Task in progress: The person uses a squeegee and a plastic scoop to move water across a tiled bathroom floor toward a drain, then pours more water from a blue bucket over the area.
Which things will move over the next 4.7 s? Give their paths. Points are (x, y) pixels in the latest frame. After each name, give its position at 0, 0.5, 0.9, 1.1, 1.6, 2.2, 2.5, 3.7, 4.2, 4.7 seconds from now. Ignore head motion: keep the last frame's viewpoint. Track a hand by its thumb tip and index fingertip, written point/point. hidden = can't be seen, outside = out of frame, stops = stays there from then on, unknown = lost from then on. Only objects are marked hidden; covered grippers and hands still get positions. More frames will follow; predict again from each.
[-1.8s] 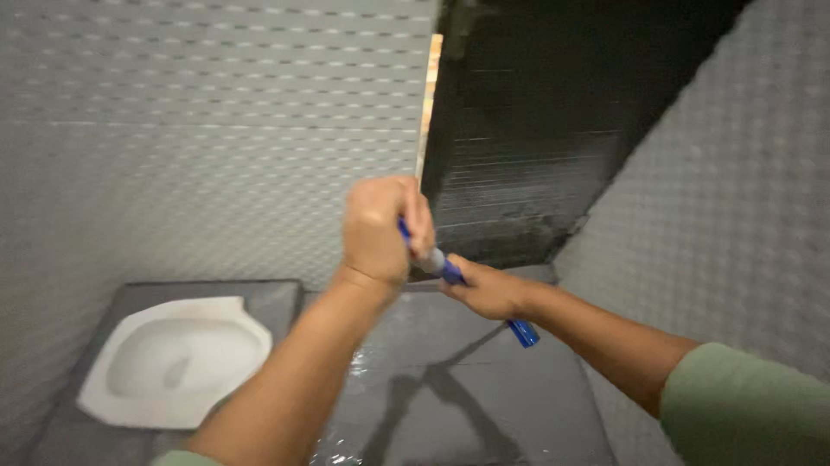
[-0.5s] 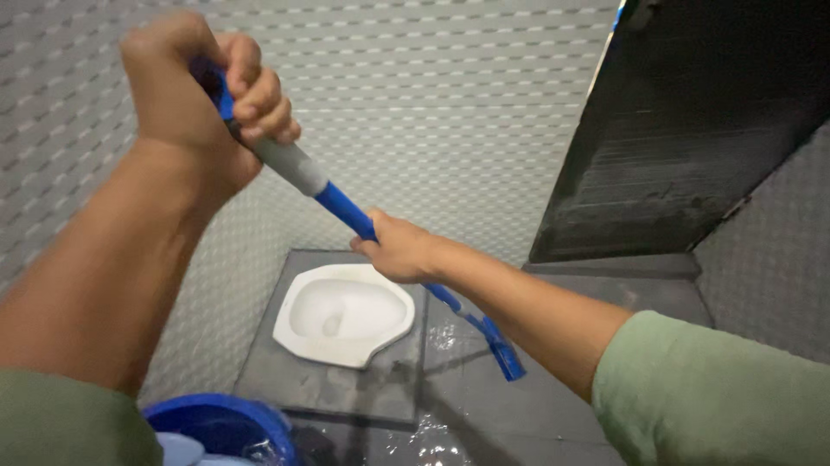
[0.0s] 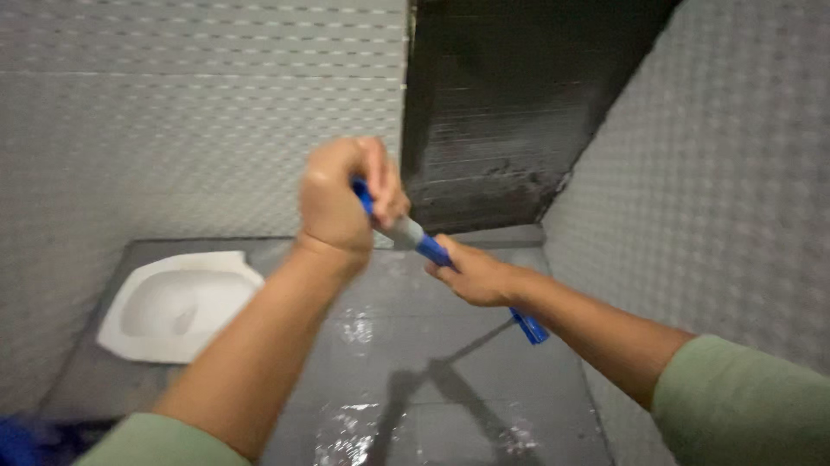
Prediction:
blue long-handled floor squeegee: (440, 256) (450, 260) (140, 253) (69, 256) (230, 258) (438, 233) (318, 243) (372, 218) (407, 217) (110, 208)
left hand: (361, 151)/(363, 189) (379, 159)/(377, 196) outside outside (27, 130)/(40, 167) (372, 143)/(369, 177) (183, 119)/(186, 153) (287, 111)/(288, 146) (333, 118)/(333, 152) outside
right hand: (431, 274)/(435, 267) (433, 273)/(438, 267) (165, 267)/(177, 252) (104, 270)/(125, 258) (251, 273)/(263, 261) (436, 258)/(442, 251) (323, 263)/(332, 252) (375, 244)/(381, 239) (404, 243)/(411, 237) (145, 237)/(156, 229)

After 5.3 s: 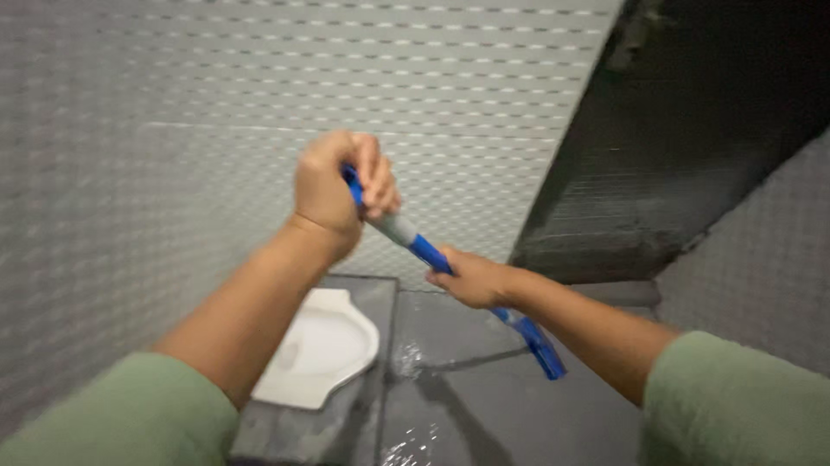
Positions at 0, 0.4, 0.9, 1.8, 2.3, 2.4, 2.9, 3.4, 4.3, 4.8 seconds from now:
blue long-handled floor squeegee: (440, 264) (650, 268) (562, 231) (388, 234) (690, 312) (726, 320) (485, 318) (309, 286) (696, 367) (389, 397)
left hand: (357, 143)/(357, 181) (640, 177)/(631, 207) (537, 122)/(526, 151) (251, 27)/(259, 85) (701, 205)/(696, 245) (759, 234)/(740, 274) (425, 176)/(422, 225) unknown
right hand: (427, 280)/(430, 271) (621, 289)/(617, 286) (532, 250)/(530, 241) (371, 246)/(374, 241) (629, 304)/(623, 305) (649, 314)/(662, 330) (442, 306)/(469, 333) (279, 296)/(312, 320) (629, 349)/(646, 370) (375, 374)/(390, 384)

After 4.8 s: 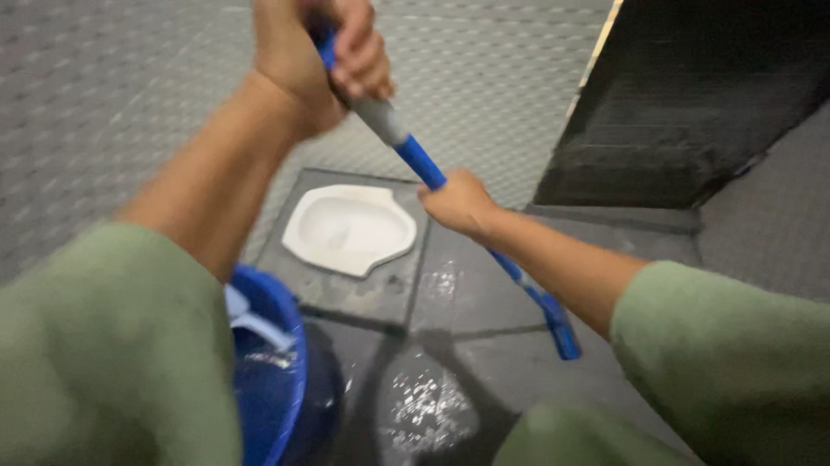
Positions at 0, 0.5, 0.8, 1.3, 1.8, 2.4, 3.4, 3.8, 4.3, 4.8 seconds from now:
blue long-handled floor squeegee: (434, 180) (341, 221) (507, 286) (784, 399) (421, 307) (435, 327) (439, 354) (287, 328) (591, 434) outside
left hand: outside/(332, 48) (167, 35)/(185, 91) (445, 185)/(452, 242) (805, 341)/(772, 383) (295, 150)/(295, 212) (307, 178)/(305, 233) (310, 191)/(300, 257) (41, 141)/(26, 210) (543, 367)/(532, 423) outside
right hand: (424, 191)/(435, 206) (345, 226)/(360, 233) (483, 283)/(497, 292) (672, 351)/(665, 338) (408, 304)/(428, 315) (426, 320)/(439, 330) (425, 334)/(438, 350) (289, 316)/(307, 330) (539, 394)/(558, 411) (649, 444)/(670, 459)

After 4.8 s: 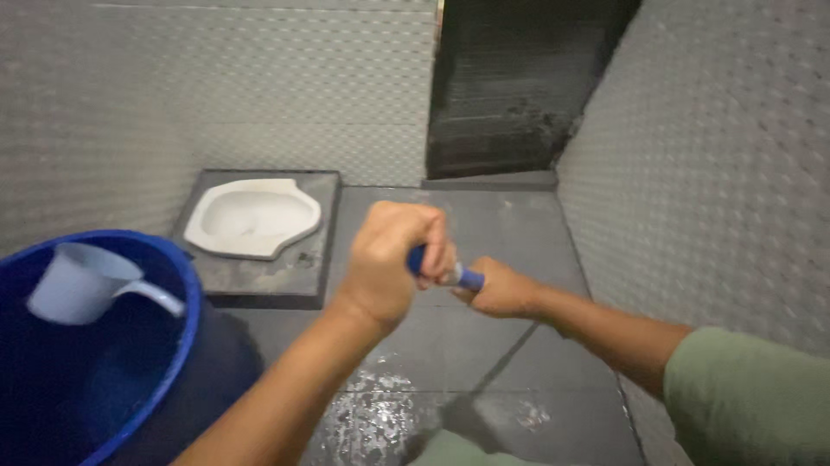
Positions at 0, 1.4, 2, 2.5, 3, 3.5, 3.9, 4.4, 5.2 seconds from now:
blue long-handled floor squeegee: (472, 281) (367, 209) (137, 435) (292, 271) (106, 301) (163, 260) (437, 222) (456, 232) (176, 276)
left hand: (429, 230)/(418, 269) (354, 187)/(361, 198) outside (222, 263)/(224, 284) outside outside (387, 142)/(381, 183) (423, 168)/(411, 206) outside
right hand: (451, 296)/(467, 304) (362, 221)/(349, 214) (176, 443)/(186, 432) (303, 283)/(304, 282) (168, 310)/(176, 310) (195, 275)/(214, 283) (426, 236)/(437, 246) (443, 248)/(449, 256) (229, 300)/(230, 303)

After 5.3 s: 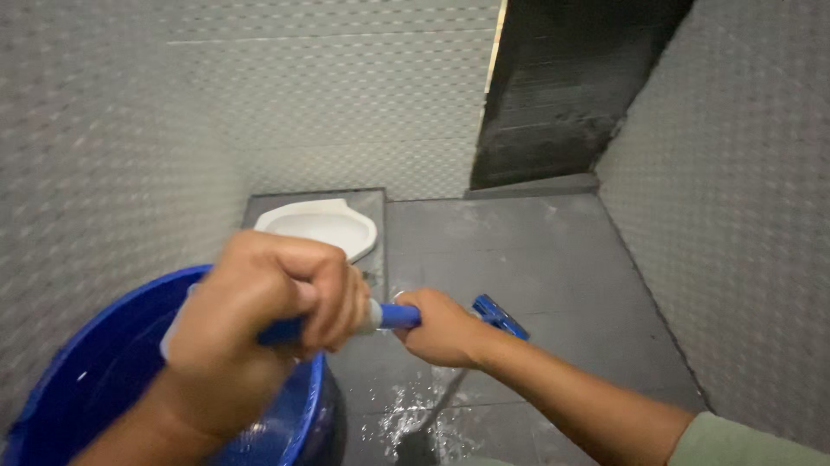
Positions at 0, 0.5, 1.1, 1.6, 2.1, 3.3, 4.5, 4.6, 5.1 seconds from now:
blue long-handled floor squeegee: (407, 316) (625, 230) (674, 185) (473, 319) (510, 267) (533, 190) (548, 150) (558, 131) (483, 140)
left hand: (313, 292)/(299, 332) (708, 204)/(676, 225) (754, 153)/(736, 176) (460, 292)/(433, 344) (547, 270)/(503, 292) (547, 152)/(527, 173) (536, 88)/(520, 114) (550, 72)/(536, 97) (456, 80)/(437, 103)
right hand: (403, 330)/(400, 331) (583, 253)/(584, 242) (623, 236)/(609, 217) (422, 336)/(415, 320) (490, 283)/(479, 274) (505, 221)/(484, 210) (521, 182)/(518, 188) (531, 166)/(532, 172) (468, 177)/(473, 186)

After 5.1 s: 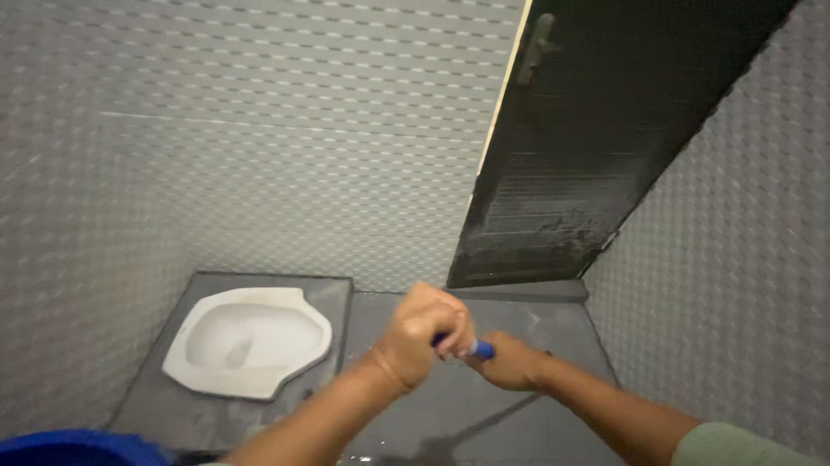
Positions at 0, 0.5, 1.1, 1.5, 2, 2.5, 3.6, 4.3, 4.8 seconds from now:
blue long-handled floor squeegee: (484, 349) (192, 373) (434, 357) (589, 352) (422, 326) (205, 273) (519, 379) outside outside
left hand: (456, 326)/(431, 349) outside (352, 297)/(333, 335) (582, 333)/(565, 360) (332, 273)/(312, 307) outside (511, 370)/(482, 392) outside outside
right hand: (461, 360)/(467, 366) (199, 396)/(230, 381) (412, 375)/(426, 369) (562, 378)/(543, 354) (400, 354)/(413, 345) (206, 309)/(232, 308) (493, 383)/(496, 383) outside outside

